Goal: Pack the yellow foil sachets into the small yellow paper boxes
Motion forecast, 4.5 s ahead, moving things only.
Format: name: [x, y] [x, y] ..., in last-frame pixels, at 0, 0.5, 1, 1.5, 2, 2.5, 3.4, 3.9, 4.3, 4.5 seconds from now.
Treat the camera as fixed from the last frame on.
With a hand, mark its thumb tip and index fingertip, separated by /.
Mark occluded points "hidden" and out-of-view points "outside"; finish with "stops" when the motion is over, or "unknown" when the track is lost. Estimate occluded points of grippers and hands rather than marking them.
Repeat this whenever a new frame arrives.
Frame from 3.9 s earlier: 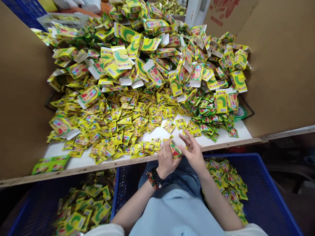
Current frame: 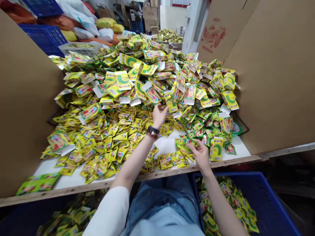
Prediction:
small yellow paper box: [171, 103] [168, 128] [172, 156] [171, 162] [172, 162] [173, 160] hidden hidden hidden hidden
small yellow paper box: hidden [169, 132] [169, 132] [169, 132] [169, 132] [169, 132] [169, 132] [169, 132] [169, 132] [172, 137]
bunch of foil sachets: [191, 143] [195, 143] [178, 147] hidden hidden hidden hidden hidden hidden hidden
bunch of foil sachets: hidden hidden hidden hidden hidden hidden hidden [183, 140] [176, 142] [185, 144]
left hand: [171, 110]/[167, 108] [169, 135]/[166, 124] [172, 160]/[172, 148] [176, 164]/[170, 152] [177, 165]/[171, 150] [176, 165]/[173, 151] [168, 155]/[166, 145] [157, 133]/[158, 131] [169, 139]/[169, 140] [174, 137]/[167, 134]
right hand: [187, 144]/[188, 140] [197, 142]/[198, 140] [180, 146]/[176, 147] [174, 158]/[175, 145] [173, 159]/[170, 152] [171, 166]/[171, 151] [207, 175]/[205, 169] [179, 142]/[176, 141] [178, 141]/[177, 140] [185, 144]/[187, 140]

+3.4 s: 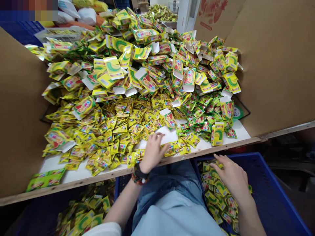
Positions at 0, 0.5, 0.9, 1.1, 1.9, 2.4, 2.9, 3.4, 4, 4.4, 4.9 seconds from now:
small yellow paper box: [169, 119] [169, 119] [169, 119] [172, 125] [178, 150] [174, 155] [174, 152] [173, 151] hidden hidden hidden
bunch of foil sachets: hidden [183, 128] [176, 130] [186, 132] [182, 141] hidden hidden hidden hidden hidden hidden
bunch of foil sachets: hidden hidden hidden hidden hidden hidden hidden hidden hidden [171, 123] [184, 130]
left hand: [169, 143]/[166, 134] [156, 123]/[157, 122] [169, 128]/[169, 129] [174, 125]/[166, 124] [179, 154]/[174, 140] [181, 156]/[173, 142] [181, 155]/[173, 142] [176, 154]/[171, 140] [174, 132]/[174, 129] [168, 126]/[169, 124] [169, 119]/[176, 116]
right hand: [208, 159]/[206, 153] [179, 131]/[176, 130] [178, 130]/[177, 128] [186, 131]/[187, 128] [185, 140]/[179, 138] [177, 148]/[172, 147] [174, 153]/[171, 145] [173, 154]/[169, 144] [199, 152]/[196, 147] [181, 128]/[175, 127] [186, 131]/[182, 126]

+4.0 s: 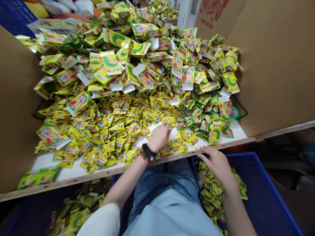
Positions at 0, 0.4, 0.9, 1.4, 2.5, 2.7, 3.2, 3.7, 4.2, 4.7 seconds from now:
small yellow paper box: hidden hidden hidden hidden [164, 131] [165, 141] [170, 150] [170, 152] stops
bunch of foil sachets: hidden [169, 122] [182, 129] [195, 140] [182, 125] [177, 132] [173, 141] hidden hidden hidden
left hand: [172, 131]/[173, 128] [166, 125]/[167, 122] [167, 117]/[174, 115] [179, 103]/[186, 98] [162, 139]/[163, 122] [165, 147]/[165, 131] [171, 158]/[170, 141] [174, 156]/[168, 141] [174, 158]/[169, 144] [174, 159]/[170, 145]
right hand: [197, 152]/[194, 146] [179, 127]/[173, 126] [184, 130]/[180, 125] [195, 135]/[195, 134] [183, 125]/[184, 124] [177, 130]/[177, 130] [174, 139]/[169, 138] [172, 150]/[165, 143] [167, 156]/[164, 147] [168, 161]/[162, 150]

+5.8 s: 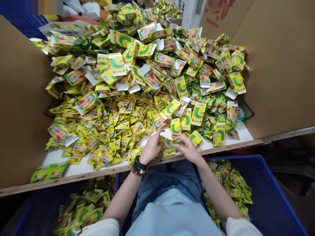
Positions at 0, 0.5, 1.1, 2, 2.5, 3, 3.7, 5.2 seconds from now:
small yellow paper box: [159, 122] [162, 121] [161, 141] [170, 153] [169, 150] [171, 153] hidden hidden
bunch of foil sachets: [170, 142] [183, 140] [174, 134] hidden hidden hidden hidden hidden
left hand: [160, 144]/[165, 132] [163, 128]/[163, 119] [157, 148]/[160, 134] [175, 157]/[168, 143] [175, 157]/[169, 144] [175, 156]/[170, 143] [160, 143]/[157, 141] [177, 145]/[175, 143]
right hand: [173, 144]/[173, 142] [181, 140]/[180, 137] [176, 136]/[175, 134] [173, 151]/[164, 146] [169, 155]/[164, 147] [171, 150]/[167, 144] [212, 155]/[209, 151] [176, 144]/[175, 138]

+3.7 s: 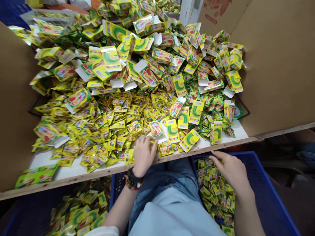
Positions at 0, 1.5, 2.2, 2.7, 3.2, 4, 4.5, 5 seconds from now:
small yellow paper box: [157, 130] [157, 130] [161, 135] [160, 147] [165, 155] [167, 154] [167, 153] [165, 155]
bunch of foil sachets: hidden [174, 142] [186, 143] [175, 147] [171, 145] hidden hidden hidden
left hand: [158, 143]/[154, 140] [176, 145]/[174, 142] [152, 138]/[160, 129] [158, 151]/[163, 138] [170, 156]/[168, 145] [173, 153]/[166, 144] [170, 154]/[167, 145] [171, 156]/[165, 146]
right hand: [210, 153]/[207, 150] [175, 144]/[174, 137] [186, 142]/[187, 138] [175, 145]/[176, 142] [173, 149]/[168, 141] [172, 151]/[172, 138] [166, 155]/[163, 145] [162, 163]/[159, 148]

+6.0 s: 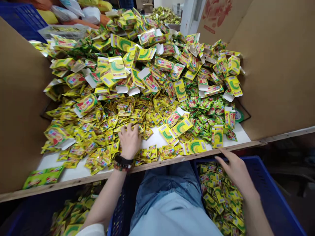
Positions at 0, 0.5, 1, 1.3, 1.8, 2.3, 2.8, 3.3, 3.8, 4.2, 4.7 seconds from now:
small yellow paper box: [168, 134] [168, 134] [168, 134] [172, 137] [164, 134] [172, 152] [174, 156] [176, 159] [174, 157] stops
bunch of foil sachets: hidden [197, 123] [184, 140] [205, 142] [190, 140] [179, 143] [176, 149] [178, 151] hidden hidden hidden
left hand: [143, 133]/[142, 128] [153, 134]/[156, 132] [161, 139]/[173, 131] [167, 139]/[173, 132] [164, 139]/[162, 126] [172, 156]/[172, 141] [177, 158]/[173, 147] [179, 162]/[175, 150] [179, 163]/[174, 149] [179, 162]/[172, 147] [177, 161]/[172, 147]
right hand: [216, 157]/[215, 149] [196, 124]/[195, 120] [185, 140]/[186, 133] [206, 141]/[208, 137] [192, 140]/[193, 137] [182, 145]/[176, 143] [178, 150]/[171, 149] [182, 151]/[177, 150] [178, 149]/[175, 144] [177, 157]/[169, 150] [172, 159]/[167, 150]

